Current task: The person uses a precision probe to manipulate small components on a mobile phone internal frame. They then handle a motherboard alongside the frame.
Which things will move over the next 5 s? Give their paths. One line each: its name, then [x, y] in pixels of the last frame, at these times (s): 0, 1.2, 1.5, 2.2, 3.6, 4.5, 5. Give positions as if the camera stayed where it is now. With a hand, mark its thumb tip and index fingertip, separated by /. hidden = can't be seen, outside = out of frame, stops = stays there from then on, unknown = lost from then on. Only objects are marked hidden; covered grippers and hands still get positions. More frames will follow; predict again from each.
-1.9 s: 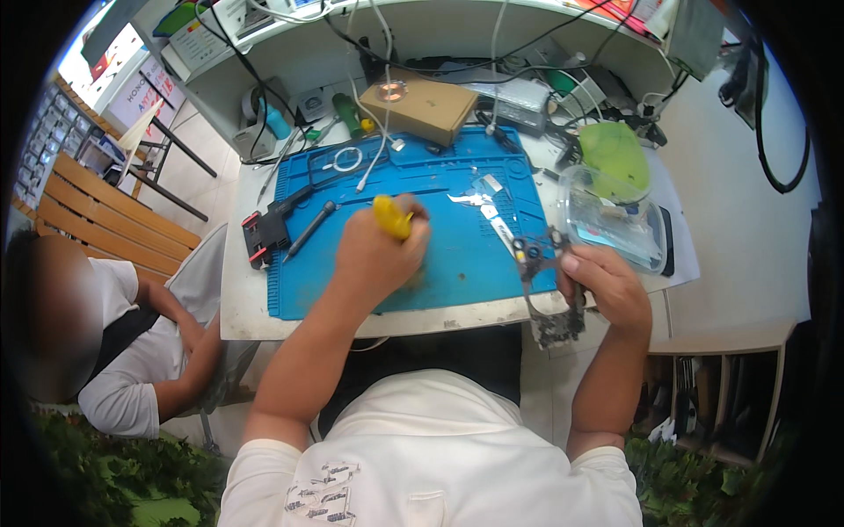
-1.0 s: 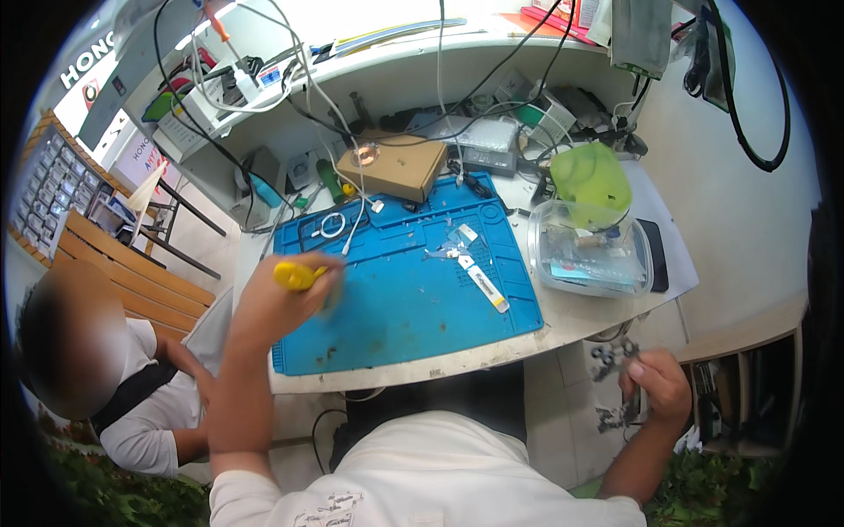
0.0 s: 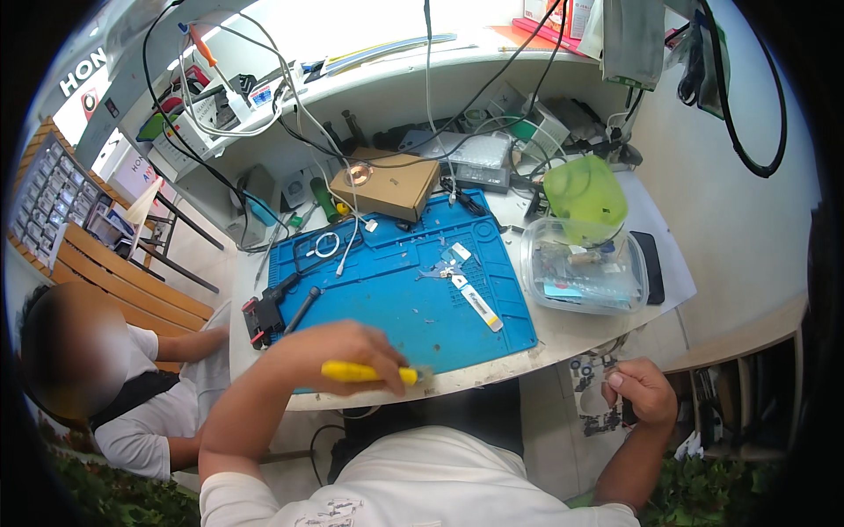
yellow-handled paintbrush: [380, 374] [397, 340] [406, 269] [429, 316] [387, 323] [324, 290] [301, 352]
phone internal frame plate with round cutout: [600, 393] [601, 405] [597, 406] [592, 405] [586, 392] [487, 339] [410, 289]
left hand: [383, 372]/[397, 374] [401, 344]/[418, 349] [411, 294]/[422, 291] [425, 320]/[439, 325] [381, 331]/[400, 334] [338, 308]/[346, 307] [334, 349]/[334, 343]
right hand: [609, 377]/[609, 401] [615, 389]/[613, 413] [613, 389]/[613, 412] [606, 386]/[607, 413] [598, 374]/[601, 400] [497, 317]/[517, 339] [420, 281]/[424, 296]

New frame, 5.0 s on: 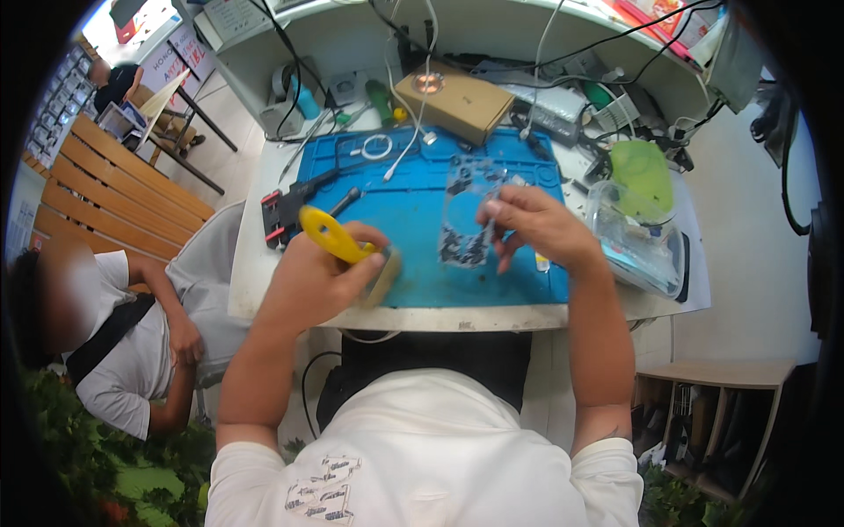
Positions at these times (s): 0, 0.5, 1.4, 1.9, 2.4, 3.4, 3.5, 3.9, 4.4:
yellow-handled paintbrush: [351, 252] [325, 261] [290, 261] stops
phone internal frame plate with round cutout: [472, 212] [459, 234] [452, 234] [455, 233] [457, 237] [450, 237] stops
left hand: [377, 258]/[376, 252] [340, 273]/[330, 243] [437, 253]/[421, 252] [431, 248]/[431, 243] [425, 241]/[433, 236] [372, 237]/[378, 216] [372, 239]/[378, 217] [415, 239]/[425, 218] [410, 238]/[425, 218]
right hand: [487, 206]/[483, 223] [468, 244]/[473, 221] [469, 252]/[466, 227] [470, 257]/[470, 234] [467, 268]/[470, 245] [448, 266]/[475, 240] [447, 266]/[475, 241] [441, 258]/[472, 238] [439, 263]/[470, 226]

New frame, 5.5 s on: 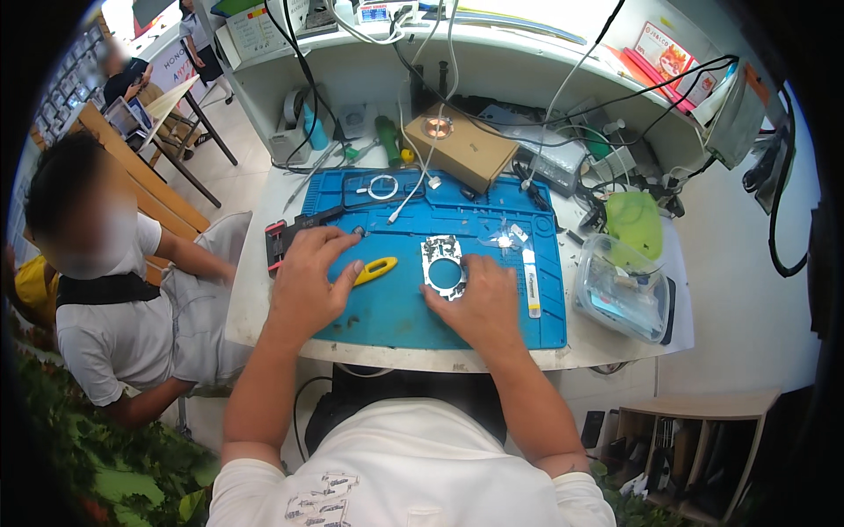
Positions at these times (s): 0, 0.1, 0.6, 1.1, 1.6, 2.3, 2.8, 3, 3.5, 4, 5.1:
phone internal frame plate with round cutout: [443, 269] [439, 271] [438, 278] [432, 284] [430, 296] [426, 304] [429, 303] [428, 302] [429, 299] [430, 295] [433, 264]
left hand: [354, 265]/[352, 238] [357, 273]/[354, 246] [400, 281]/[397, 251] [413, 255]/[414, 248] [408, 252]/[420, 253] [418, 265]/[420, 250] [400, 257]/[410, 240] [411, 266]/[415, 243] [410, 276]/[414, 240] [406, 276]/[405, 233] [416, 294]/[414, 249]
right hand: [429, 291]/[463, 270] [424, 288]/[459, 268] [450, 266]/[461, 247] [452, 256]/[448, 252] [461, 258]/[453, 262] [449, 269]/[446, 276] [450, 267]/[447, 274] [450, 266]/[448, 274] [453, 264]/[449, 270] [454, 263]/[450, 267] [451, 263]/[431, 280]

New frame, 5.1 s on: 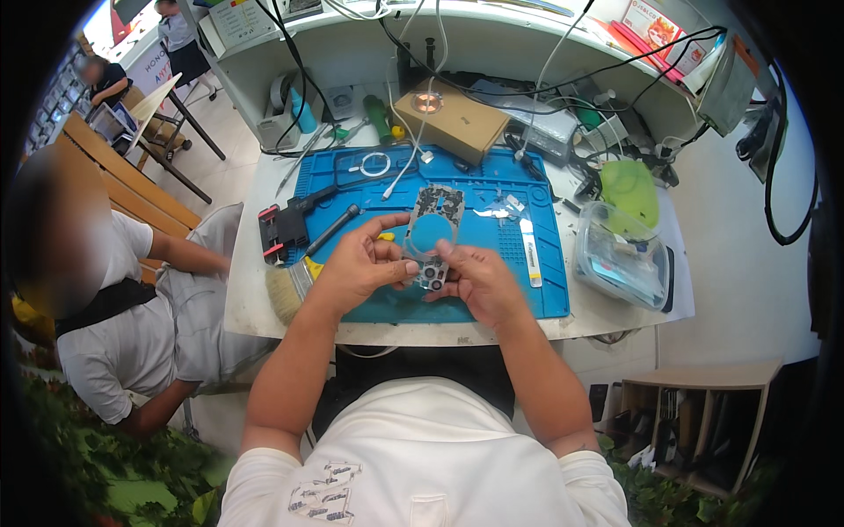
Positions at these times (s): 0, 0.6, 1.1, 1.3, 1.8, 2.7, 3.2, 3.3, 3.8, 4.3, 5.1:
phone internal frame plate with round cutout: [431, 237] [441, 240] [434, 234] [442, 233] [448, 227] [450, 231] [451, 235] [452, 236] [454, 238] [458, 235] [464, 261]
left hand: [416, 269]/[412, 224] [413, 277]/[419, 262] [410, 283]/[417, 270] [414, 271]/[415, 262] [387, 238]/[389, 226] [414, 255]/[414, 214] [415, 261]/[415, 216] [416, 261]/[416, 216] [410, 262]/[411, 218] [322, 228]/[326, 210] [260, 190]/[265, 180]
right hand: [450, 235]/[431, 254] [438, 250]/[427, 264] [435, 250]/[426, 275] [438, 248]/[427, 271] [446, 244]/[427, 258] [443, 253]/[427, 248] [444, 255]/[425, 250] [445, 256]/[425, 252] [451, 255]/[428, 252] [458, 248]/[448, 247] [482, 277]/[487, 268]

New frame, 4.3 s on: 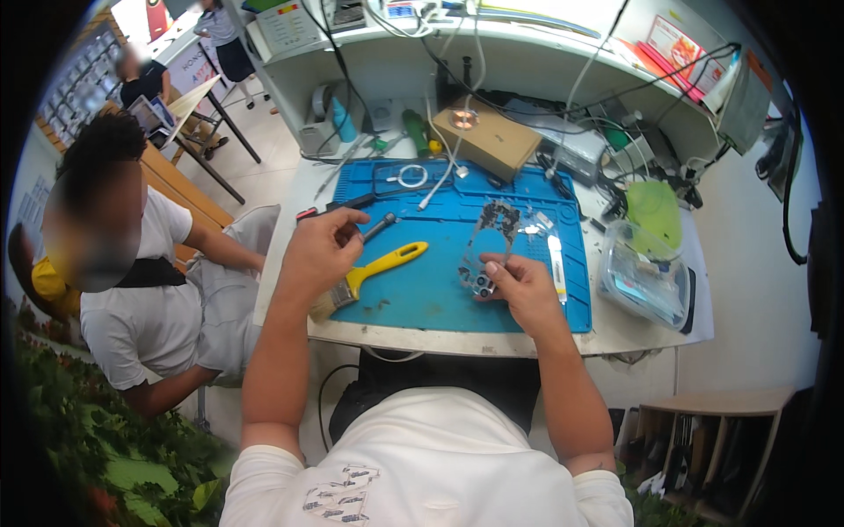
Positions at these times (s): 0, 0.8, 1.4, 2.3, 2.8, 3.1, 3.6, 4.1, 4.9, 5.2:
phone internal frame plate with round cutout: [488, 248] [492, 273] [475, 277] [465, 280] [465, 281] [465, 281] [466, 280] [467, 281] stops
thin metal precision probe: [324, 186] [324, 186] [331, 181] hidden hidden hidden hidden hidden [457, 284] hidden
left hand: [359, 233]/[363, 216] [299, 193]/[303, 185] [322, 186]/[327, 179] [402, 285]/[434, 268] [405, 294]/[437, 276] [410, 295]/[440, 277] [412, 292]/[440, 273] [412, 281]/[443, 262] [419, 307]/[448, 288] [424, 305]/[453, 286]
right hand: [487, 260]/[478, 260] [509, 289]/[514, 281] [480, 299]/[479, 289] [459, 299]/[461, 262] [459, 303]/[463, 263] [458, 304]/[462, 263] [458, 304]/[463, 262] [458, 305]/[464, 258] [467, 295]/[482, 265] [467, 299]/[485, 266]

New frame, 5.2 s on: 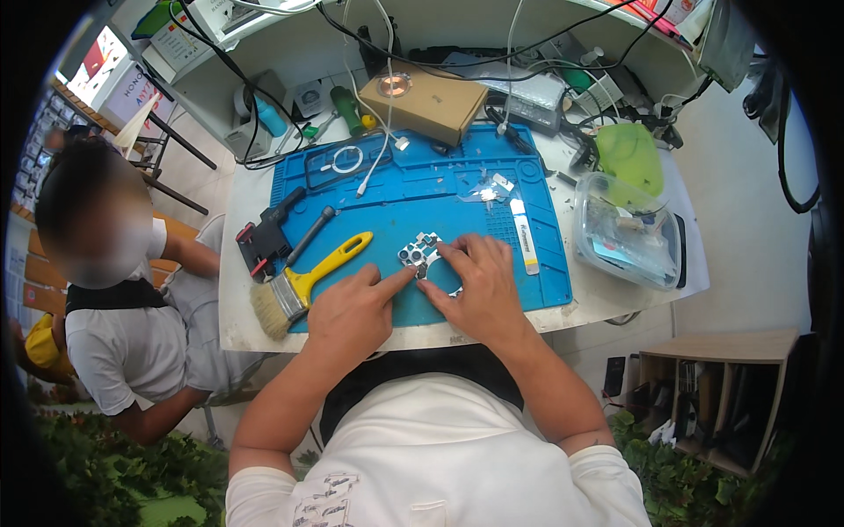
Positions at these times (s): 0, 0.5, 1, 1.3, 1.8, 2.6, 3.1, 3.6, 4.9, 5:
phone internal frame plate with round cutout: [431, 263] [431, 264] [432, 263] [430, 266] [431, 267] [433, 267] [433, 267] [431, 268] [452, 251] [455, 253]
thin metal precision probe: hidden hidden hidden [412, 276] [415, 274] hidden hidden [405, 268] [362, 239] [363, 242]
left hand: [382, 299]/[409, 274] [383, 301]/[411, 274] [386, 297]/[414, 270] [374, 308]/[404, 282] [378, 305]/[407, 279] [380, 304]/[410, 281] [379, 302]/[407, 278] [369, 299]/[394, 273] [358, 247]/[375, 253] [359, 250]/[375, 254]
right hand: [427, 285]/[442, 246] [427, 286]/[443, 245] [428, 285]/[442, 246] [430, 289]/[444, 246] [430, 290]/[443, 246] [431, 290]/[443, 246] [431, 289]/[444, 246] [431, 290]/[442, 247] [444, 220]/[450, 236] [442, 216]/[449, 234]

